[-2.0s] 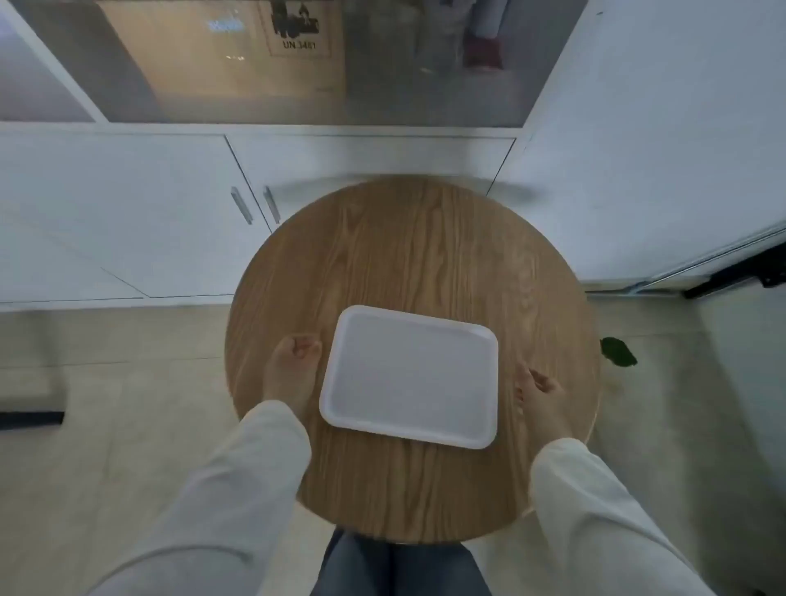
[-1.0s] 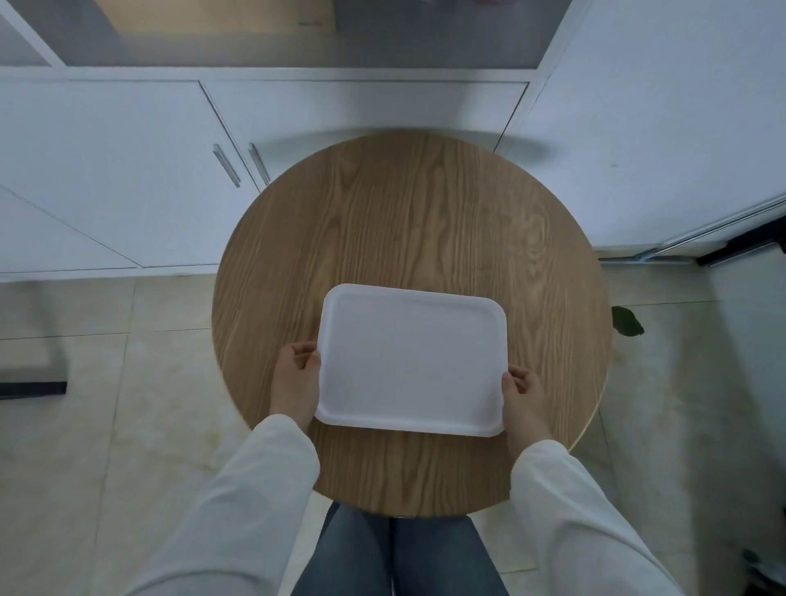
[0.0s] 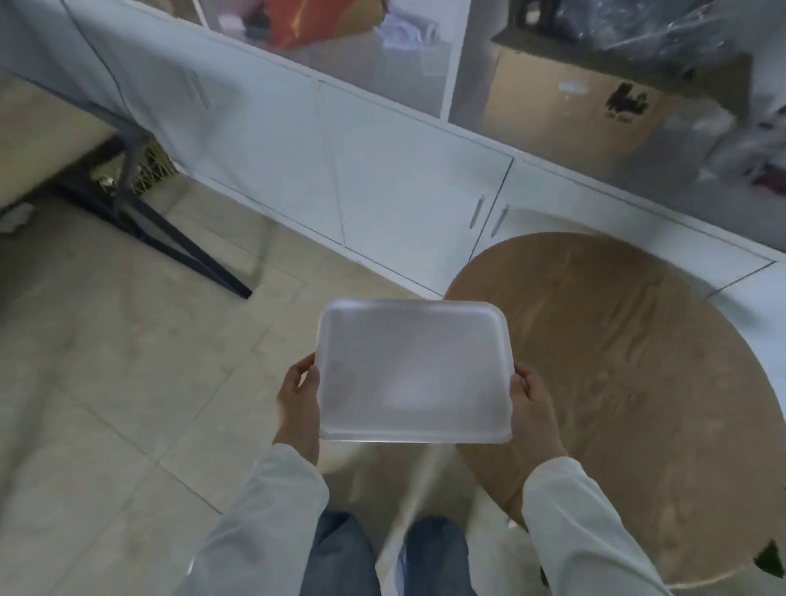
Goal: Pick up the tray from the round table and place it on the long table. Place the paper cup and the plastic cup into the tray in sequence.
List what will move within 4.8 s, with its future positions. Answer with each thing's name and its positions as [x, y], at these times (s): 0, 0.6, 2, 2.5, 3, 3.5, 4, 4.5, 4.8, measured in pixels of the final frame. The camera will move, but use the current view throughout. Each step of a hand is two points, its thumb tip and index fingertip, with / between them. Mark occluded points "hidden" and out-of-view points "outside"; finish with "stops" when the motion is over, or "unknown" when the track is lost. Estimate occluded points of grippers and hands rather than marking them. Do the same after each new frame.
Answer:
white rectangular tray: [415, 371] [131, 335] outside outside outside outside outside outside outside
left hand: [317, 366]/[324, 353] [22, 382]/[27, 361] outside outside outside outside outside outside outside
right hand: [510, 374]/[498, 361] [240, 296]/[231, 288] outside outside outside outside outside outside outside

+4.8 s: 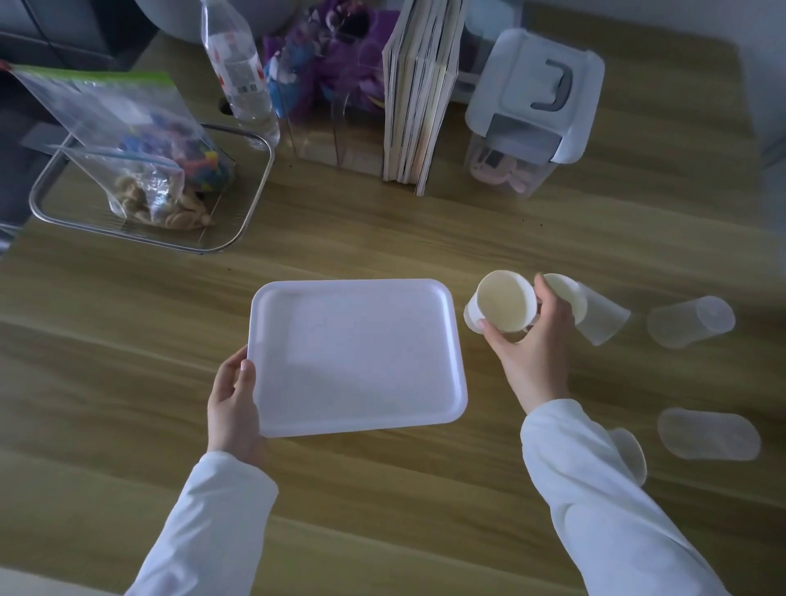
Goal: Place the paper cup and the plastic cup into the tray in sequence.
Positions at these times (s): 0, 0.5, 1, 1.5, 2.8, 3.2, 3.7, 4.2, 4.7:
white rectangular tray: [356, 356] [423, 381] [440, 399] [439, 391] [420, 369] [450, 400] [452, 417] [460, 415] [442, 379]
white paper cup: [501, 304] [448, 299] [394, 321] [391, 311] [361, 304] [400, 322] [395, 350] [398, 349] [373, 325]
white paper cup: [564, 299] [564, 299] [564, 299] [564, 299] [566, 272] [467, 284] [416, 326] [405, 320] [376, 296]
left hand: [248, 358]/[258, 342] [318, 363]/[329, 352] [330, 377]/[345, 365] [328, 370]/[342, 358] [316, 361]/[327, 346] [340, 376]/[355, 366] [337, 392]/[354, 378] [340, 391]/[355, 377] [333, 366]/[342, 350]
right hand: [477, 320]/[535, 275] [425, 333]/[486, 253] [368, 361]/[413, 275] [405, 342]/[461, 268] [554, 294]/[601, 254] [448, 333]/[497, 235] [388, 382]/[441, 278] [487, 373]/[541, 296] [613, 345]/[650, 319]

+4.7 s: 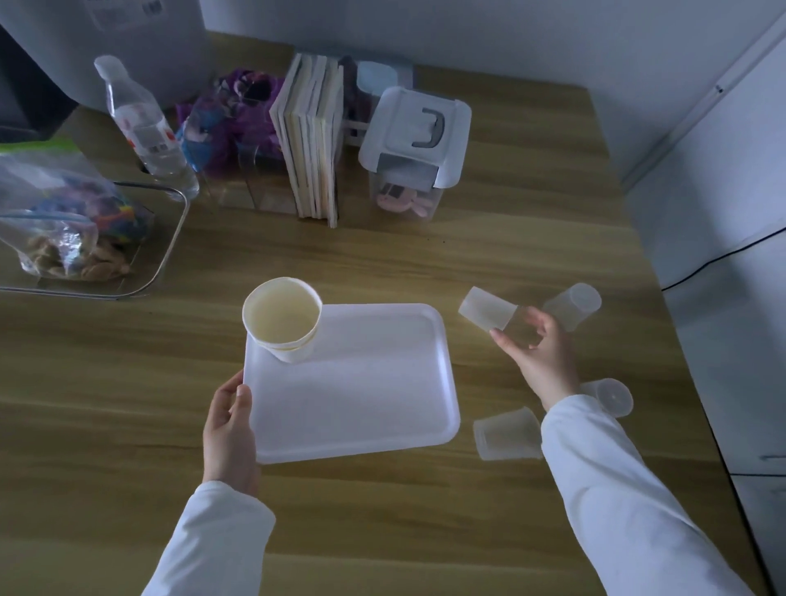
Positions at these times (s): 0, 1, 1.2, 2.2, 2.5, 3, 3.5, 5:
white rectangular tray: [351, 381] [365, 355] [361, 358] [375, 391] [368, 402] [367, 398] [358, 383] [388, 404]
white paper cup: [287, 343] [306, 321] [300, 324] [320, 350] [313, 355] [311, 353] [293, 342] [337, 356]
white paper cup: [282, 315] [303, 292] [296, 296] [315, 322] [310, 326] [307, 324] [291, 313] [341, 328]
clear plastic cup: [488, 311] [481, 312] [480, 314] [398, 328] [374, 340] [371, 335] [357, 324] [399, 343]
clear plastic cup: [507, 436] [507, 436] [507, 436] [507, 436] [507, 436] [507, 436] [507, 436] [482, 324]
left hand: [244, 382]/[252, 366] [269, 351]/[280, 338] [262, 355]/[271, 340] [269, 387]/[281, 370] [260, 392]/[272, 377] [260, 390]/[272, 374] [251, 381]/[260, 366] [288, 387]/[298, 376]
right hand: [489, 329]/[520, 305] [473, 337]/[507, 304] [469, 335]/[504, 309] [376, 362]/[396, 274] [353, 370]/[374, 279] [342, 372]/[374, 273] [552, 405]/[553, 408] [482, 323]/[519, 292]

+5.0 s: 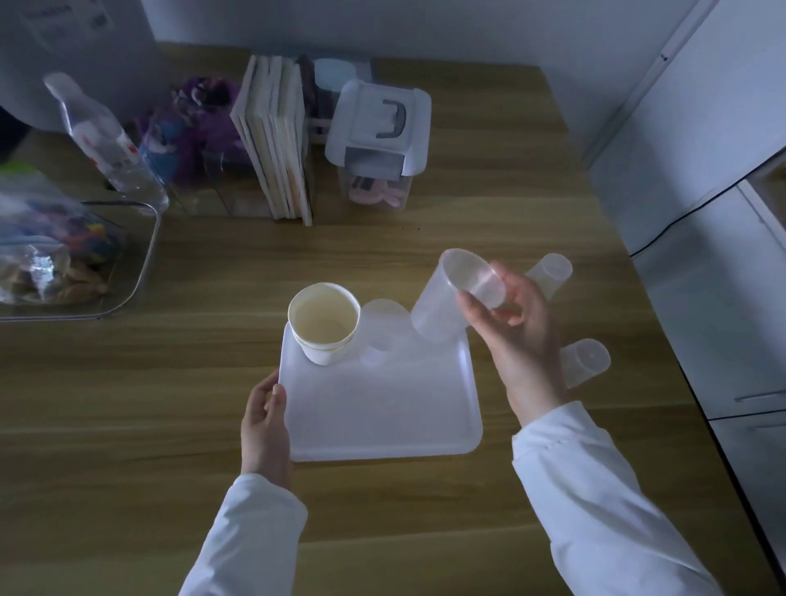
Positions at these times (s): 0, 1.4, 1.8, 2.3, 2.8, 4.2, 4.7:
white rectangular tray: [379, 387] [448, 384] [489, 382] [478, 381] [475, 377] [476, 383] [473, 377]
white paper cup: [324, 347] [394, 343] [429, 349] [418, 349] [414, 345] stops
white paper cup: [324, 318] [390, 315] [422, 321] [409, 322] [406, 317] stops
clear plastic cup: [383, 328] [453, 334] [481, 339] [469, 339] stops
clear plastic cup: [456, 295] [472, 316] [476, 319] [462, 318] stops
clear plastic cup: [582, 362] [582, 362] [582, 362] [579, 363] [599, 330] [535, 322] [523, 322]
left hand: [279, 383]/[288, 370] [356, 385]/[365, 370] [403, 391]/[406, 377] [392, 392]/[397, 376] [386, 385]/[392, 371] [379, 389]/[385, 373] [379, 384]/[387, 368]
right hand: [455, 293]/[488, 262] [472, 344]/[502, 282] [622, 345]/[641, 312] [582, 375]/[596, 323] [614, 346]/[632, 332] [527, 358]/[553, 326] [510, 356]/[531, 315]

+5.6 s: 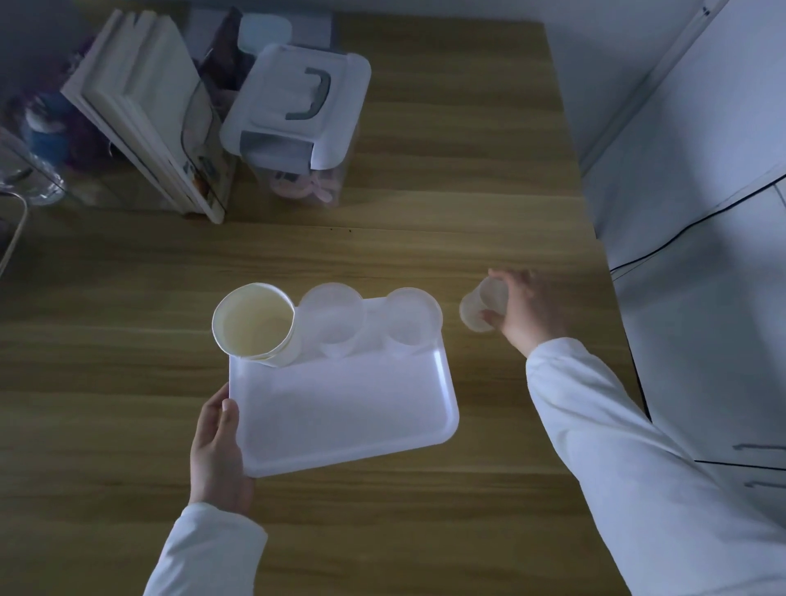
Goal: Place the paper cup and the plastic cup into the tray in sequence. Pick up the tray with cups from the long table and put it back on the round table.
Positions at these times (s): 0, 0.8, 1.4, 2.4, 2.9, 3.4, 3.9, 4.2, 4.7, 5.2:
white rectangular tray: [343, 386] [350, 406] [350, 440] [347, 454] [354, 456] [387, 482] [414, 536] outside outside hidden
white paper cup: [267, 348] [271, 369] [268, 402] [258, 417] [263, 422] [303, 439] [348, 460] [420, 563] outside hidden
white paper cup: [254, 322] [261, 337] [256, 372] [245, 386] [247, 395] [294, 410] [358, 431] [445, 542] outside hidden
clear plastic cup: [334, 337] [345, 355] [348, 391] [340, 404] [346, 408] [382, 427] [434, 490] outside outside hidden
clear plastic cup: [332, 316] [345, 331] [348, 362] [343, 374] [346, 378] [385, 396] [452, 460] outside outside hidden
clear plastic cup: [410, 322] [426, 341] [436, 368] [435, 387] [442, 389] [478, 411] [550, 533] outside outside hidden
clear plastic cup: [484, 305] [516, 320] [447, 440] [386, 460] [386, 457] [417, 474] [456, 542] outside outside hidden
left hand: [229, 394]/[239, 377] [228, 412]/[237, 396] [221, 446]/[232, 428] [214, 463]/[225, 442] [216, 468]/[228, 450] [252, 487]/[265, 459] [280, 491]/[302, 453] [341, 563]/[361, 548] outside unknown
right hand: [483, 310]/[492, 268] [536, 350]/[519, 339] [411, 513]/[457, 430] [370, 519]/[412, 439] [502, 464]/[479, 464] [523, 482]/[502, 505] outside outside outside unknown

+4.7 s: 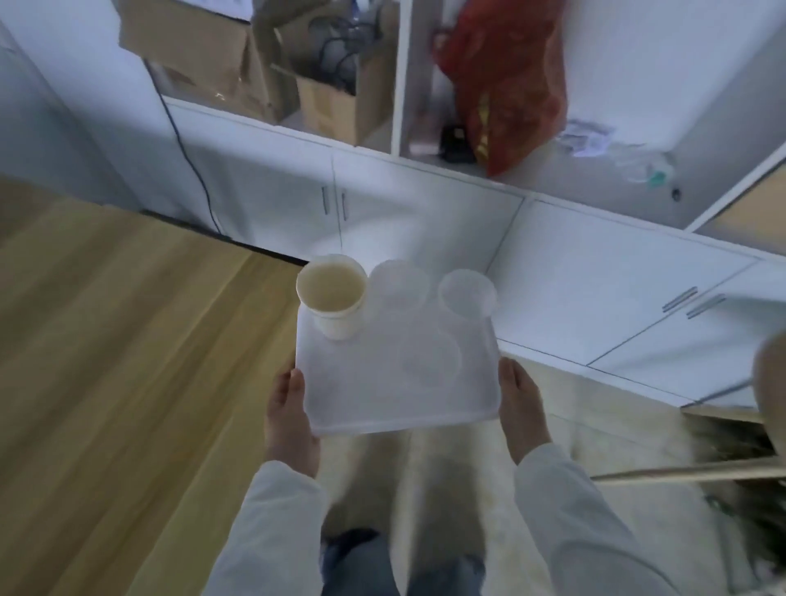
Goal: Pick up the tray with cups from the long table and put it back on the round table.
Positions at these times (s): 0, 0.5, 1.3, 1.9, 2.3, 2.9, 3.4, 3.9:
white rectangular tray: [397, 362] [704, 419] outside outside outside outside outside outside
white paper cup: [335, 320] [640, 349] outside outside outside outside stops
white paper cup: [332, 289] [655, 321] outside outside outside outside outside outside
clear plastic cup: [397, 311] [708, 368] outside outside outside outside outside outside
clear plastic cup: [398, 288] [713, 347] outside outside outside outside outside outside
clear plastic cup: [465, 299] outside outside outside outside outside outside outside
clear plastic cup: [429, 356] [727, 428] outside outside outside outside outside outside
left hand: [302, 367]/[315, 355] [601, 375]/[588, 359] outside outside outside outside outside outside
right hand: [502, 361]/[495, 385] outside outside outside outside outside outside outside

